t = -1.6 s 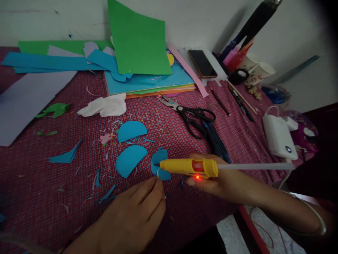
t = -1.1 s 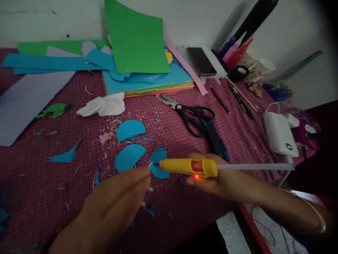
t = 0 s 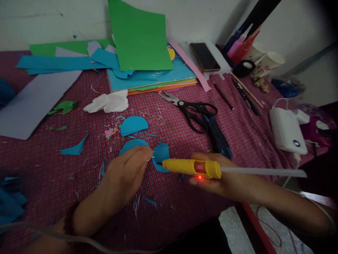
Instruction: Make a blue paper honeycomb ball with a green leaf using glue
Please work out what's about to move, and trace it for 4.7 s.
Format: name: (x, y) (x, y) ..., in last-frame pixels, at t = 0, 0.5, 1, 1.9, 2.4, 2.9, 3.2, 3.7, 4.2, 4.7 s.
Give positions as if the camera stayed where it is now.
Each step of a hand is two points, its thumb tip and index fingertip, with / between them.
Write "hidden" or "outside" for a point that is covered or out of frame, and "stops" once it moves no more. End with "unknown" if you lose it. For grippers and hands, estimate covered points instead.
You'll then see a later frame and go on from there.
yellow hot glue gun: (195, 167) (201, 173) (208, 175) (201, 160) (208, 174) (195, 157) (200, 168) (199, 154) (203, 164) (198, 152)
right hand: (188, 179)/(195, 175) (193, 184)/(202, 181) (201, 186)/(208, 184) (194, 170)/(193, 166) (201, 186)/(205, 184) (187, 169)/(189, 164) (193, 182)/(197, 177) (192, 166)/(191, 162) (195, 177)/(187, 167) (190, 163)/(191, 162)

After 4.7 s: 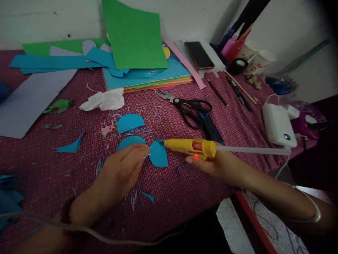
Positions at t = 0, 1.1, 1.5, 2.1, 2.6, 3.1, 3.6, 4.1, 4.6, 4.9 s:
yellow hot glue gun: (193, 147) (190, 149) (189, 150) (194, 159) (195, 158) (199, 163) (206, 151) (205, 148) (209, 152) (210, 151)
white string loop: (147, 156) (148, 156) (147, 156) (148, 155) (147, 155) (149, 156) (143, 151) (106, 140) (94, 147) (107, 136)
left hand: (142, 158)/(150, 154) (143, 158)/(150, 154) (143, 159)/(150, 154) (143, 158)/(152, 153) (143, 158)/(152, 153) (143, 156)/(153, 154) (142, 153)/(149, 153) (116, 143)/(110, 147) (107, 149)/(108, 150) (131, 162)/(125, 154)
right hand: (185, 157)/(187, 157) (182, 160)/(183, 157) (181, 162)/(178, 155) (186, 171)/(188, 166) (188, 169)/(193, 167) (190, 175)/(197, 172) (196, 166)/(198, 168) (197, 161)/(193, 164) (200, 165)/(196, 168) (201, 163)/(197, 165)

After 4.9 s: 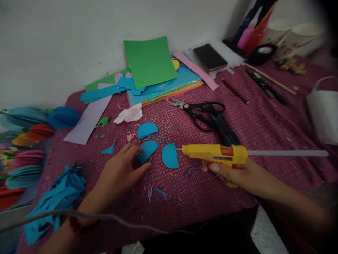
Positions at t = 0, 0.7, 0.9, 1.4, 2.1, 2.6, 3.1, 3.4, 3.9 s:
yellow hot glue gun: (218, 154) (236, 124) (236, 115) (238, 116) (236, 118) stops
white string loop: (130, 141) (132, 147) (132, 148) (134, 152) (143, 163) (152, 173) (138, 159) (136, 154) (140, 152)
folded blue paper semicircle: (148, 150) (148, 149) (147, 150) (148, 149) (162, 150) (161, 156) (173, 166) (160, 160) (163, 155)
left hand: (147, 162)/(144, 155) (147, 160)/(143, 152) (145, 159)/(143, 152) (140, 152)/(141, 157) (150, 162)/(164, 160) (144, 164)/(155, 161) (153, 157)/(157, 152) (155, 155)/(149, 160) (158, 152)/(150, 160)
right hand: (205, 165)/(204, 167) (242, 128)/(242, 125) (245, 119)/(242, 116) (246, 123)/(240, 116) (238, 127)/(225, 120) (188, 160)/(183, 162) (175, 156)/(180, 161) (178, 151)/(175, 151) (187, 164)/(181, 164)

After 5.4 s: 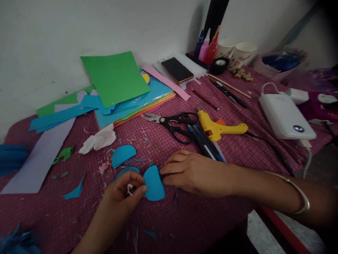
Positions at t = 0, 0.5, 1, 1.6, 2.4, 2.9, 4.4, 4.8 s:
left hand: (147, 185)/(142, 186) (148, 185)/(144, 186) (148, 185)/(144, 183) (149, 183)/(145, 173) (149, 182)/(145, 175) (149, 183)/(146, 175) stops
right hand: (174, 187)/(165, 186) (174, 187)/(165, 186) (174, 186)/(166, 187) (174, 187)/(165, 187) (174, 186)/(165, 187) (173, 186)/(164, 186) (174, 184)/(158, 183) (173, 186)/(159, 185)

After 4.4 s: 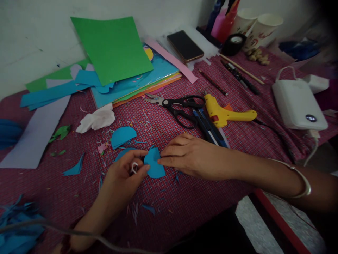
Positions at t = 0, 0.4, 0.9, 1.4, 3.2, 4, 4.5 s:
yellow hot glue gun: (220, 114) (220, 114) (220, 114) (220, 114) (235, 137) (187, 153) (189, 156)
white string loop: (134, 167) (135, 167) (130, 167) (116, 170) (154, 199) (158, 208) (158, 207)
left hand: (149, 164)/(148, 155) (149, 164)/(148, 156) (143, 161)/(148, 156) (132, 162)/(136, 157) (154, 185)/(157, 178) (156, 189)/(164, 181) (157, 189)/(163, 182)
right hand: (175, 167)/(158, 165) (174, 168)/(160, 166) (174, 168)/(158, 166) (174, 168)/(160, 166) (218, 153)/(213, 141) (178, 169)/(184, 162) (179, 168)/(191, 164)

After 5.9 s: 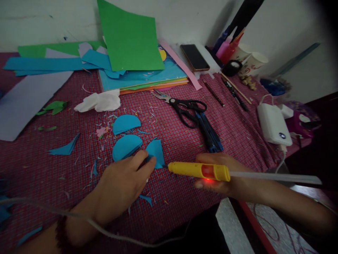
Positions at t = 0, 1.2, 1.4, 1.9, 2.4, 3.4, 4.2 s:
yellow hot glue gun: (202, 171) (190, 144) (190, 144) (185, 145) (182, 151) (188, 161) (202, 166)
white string loop: (147, 181) (148, 180) (148, 182) (146, 187) (141, 181) (139, 167) (138, 167)
left hand: (145, 168)/(155, 161) (142, 168)/(155, 162) (141, 168)/(153, 161) (142, 172)/(151, 168) (144, 168)/(145, 176) (138, 161)/(146, 156) (144, 160)/(148, 153)
right hand: (192, 185)/(208, 179) (182, 154)/(182, 152) (181, 155)/(185, 154) (175, 156)/(177, 155) (172, 163)/(178, 160) (176, 174)/(186, 171) (190, 179)/(202, 177)

